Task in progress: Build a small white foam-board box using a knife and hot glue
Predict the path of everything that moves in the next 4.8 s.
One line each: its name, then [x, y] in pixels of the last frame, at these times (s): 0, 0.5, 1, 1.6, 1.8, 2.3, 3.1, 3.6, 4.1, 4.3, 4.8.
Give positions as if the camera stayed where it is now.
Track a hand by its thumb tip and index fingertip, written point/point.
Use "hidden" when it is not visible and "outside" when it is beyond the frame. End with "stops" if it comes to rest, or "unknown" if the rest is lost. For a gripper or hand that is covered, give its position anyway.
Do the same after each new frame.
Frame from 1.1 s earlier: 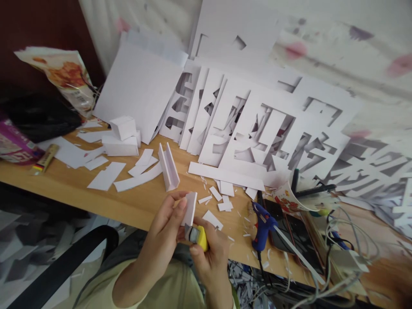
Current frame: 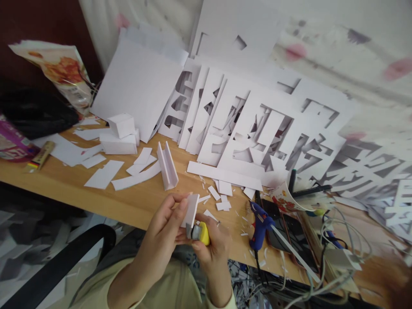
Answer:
yellow utility knife: [202, 233] [201, 227] [201, 220] [199, 206] [207, 187] [212, 178] stops
small white foam-board end piece: [191, 211] [188, 212] [188, 212] [183, 211] [180, 220] [166, 178] [169, 175] [168, 178] [167, 182] stops
left hand: [192, 199]/[191, 204] [188, 197]/[188, 204] [185, 197]/[187, 207] [181, 193]/[182, 206] [178, 197]/[180, 210] [172, 175]/[167, 175] [177, 174]/[174, 173] [176, 177]/[173, 176] [177, 180]/[173, 183] stops
right hand: [191, 247]/[190, 222] [190, 238]/[189, 219] [191, 228]/[190, 213] [189, 211]/[188, 203] [202, 189]/[199, 193] [220, 166]/[200, 178] [225, 160]/[207, 172] [227, 160]/[207, 172] [224, 160]/[207, 172] stops

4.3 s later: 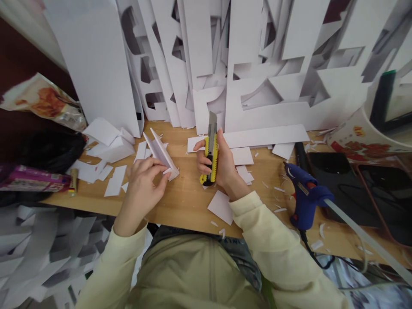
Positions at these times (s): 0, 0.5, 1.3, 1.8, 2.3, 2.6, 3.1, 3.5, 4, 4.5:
yellow utility knife: [210, 151] [210, 150] [210, 151] [212, 156] [219, 147] [215, 152] [215, 150] [223, 159] stops
small white foam-board end piece: [168, 173] [169, 173] [170, 173] [177, 171] [173, 173] [180, 177] [180, 177] [180, 177] [189, 170] [191, 173]
left hand: [168, 171]/[169, 173] [170, 171]/[169, 173] [169, 172]/[170, 174] [168, 174]/[171, 168] [151, 179]/[157, 170] [162, 179]/[159, 164] [184, 178]/[171, 153] [182, 178]/[182, 179] [187, 175]/[190, 177] [191, 180]/[195, 182]
right hand: [219, 123]/[197, 150] [218, 123]/[196, 150] [217, 123]/[196, 149] [201, 150]/[204, 142] [208, 144]/[206, 136] [204, 156]/[202, 141] [211, 155]/[208, 138] [259, 203]/[254, 217] [299, 187]/[300, 195] [300, 193]/[301, 203]

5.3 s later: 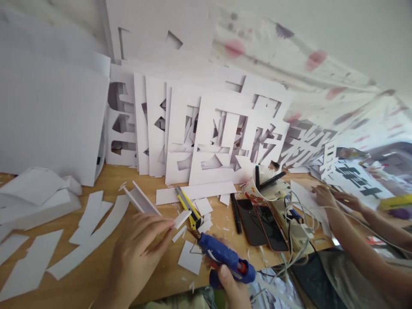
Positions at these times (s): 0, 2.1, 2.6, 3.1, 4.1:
small white foam-board end piece: [182, 219] [180, 215] [178, 217] [175, 220] [171, 227]
left hand: [168, 225]/[173, 226] [163, 216]/[171, 217] [161, 217]/[168, 219] [155, 222]/[162, 224] [163, 229]/[160, 228]

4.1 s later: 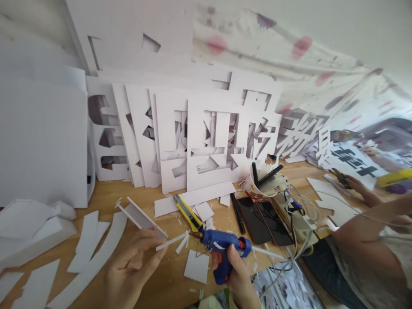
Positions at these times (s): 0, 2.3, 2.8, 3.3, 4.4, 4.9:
blue hot glue gun: [225, 245] hidden [215, 258] [219, 256] [226, 245] [225, 244]
small white foam-board end piece: [172, 241] [176, 226] [176, 225] [177, 226] [174, 228] [177, 238]
left hand: [162, 248]/[159, 247] [164, 239]/[162, 238] [164, 239]/[163, 239] [165, 239]/[163, 240] [160, 237]/[159, 239] [165, 246]/[164, 242]

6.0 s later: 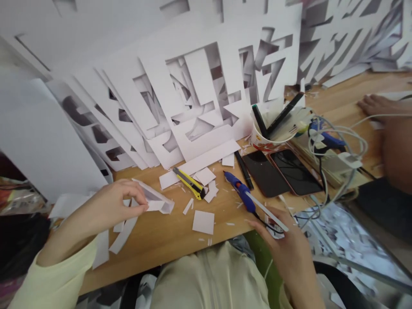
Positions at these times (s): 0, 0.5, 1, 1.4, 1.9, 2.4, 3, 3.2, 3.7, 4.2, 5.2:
small white foam-board end piece: [154, 205] [162, 206] [163, 207] [166, 207] [169, 208] stops
left hand: [146, 203]/[141, 206] [154, 205]/[151, 207] [157, 207]/[153, 212] [159, 207]/[155, 212] [163, 207]/[158, 211] [163, 204]/[159, 209] [163, 206]/[159, 211] [163, 205]/[159, 210] [163, 205]/[159, 210] [163, 204]/[160, 210] [150, 207]/[164, 192]
right hand: [252, 220]/[259, 211] [264, 243]/[259, 258] [258, 235]/[254, 253] [258, 236]/[256, 254] [257, 235]/[256, 252] [257, 233]/[256, 251] [254, 231]/[255, 249] [254, 231]/[255, 248] [251, 229]/[253, 247] [249, 229]/[251, 246] [208, 223]/[208, 230]

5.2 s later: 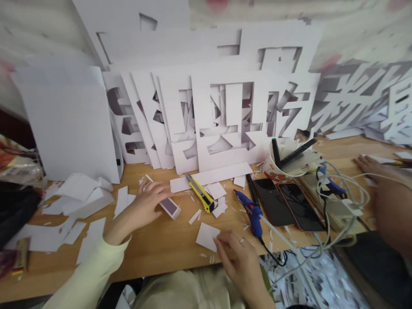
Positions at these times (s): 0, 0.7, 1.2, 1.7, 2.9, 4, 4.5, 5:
small white foam-board end piece: [176, 213] [187, 168] [191, 134] [181, 141] [173, 155] [172, 157] [174, 155] [185, 135]
U-shaped white foam-board box body: [165, 203] [164, 171] [184, 129] [174, 135] [163, 149] [160, 150] [164, 150] [161, 151]
left hand: [157, 209]/[174, 196] [175, 180]/[173, 154] unknown
right hand: [219, 238]/[218, 245] [181, 179]/[188, 159] [192, 145]/[200, 119] [191, 154]/[190, 129] [178, 163]/[176, 140] [179, 168]/[174, 141] [178, 169]/[179, 144] [187, 141]/[183, 130]

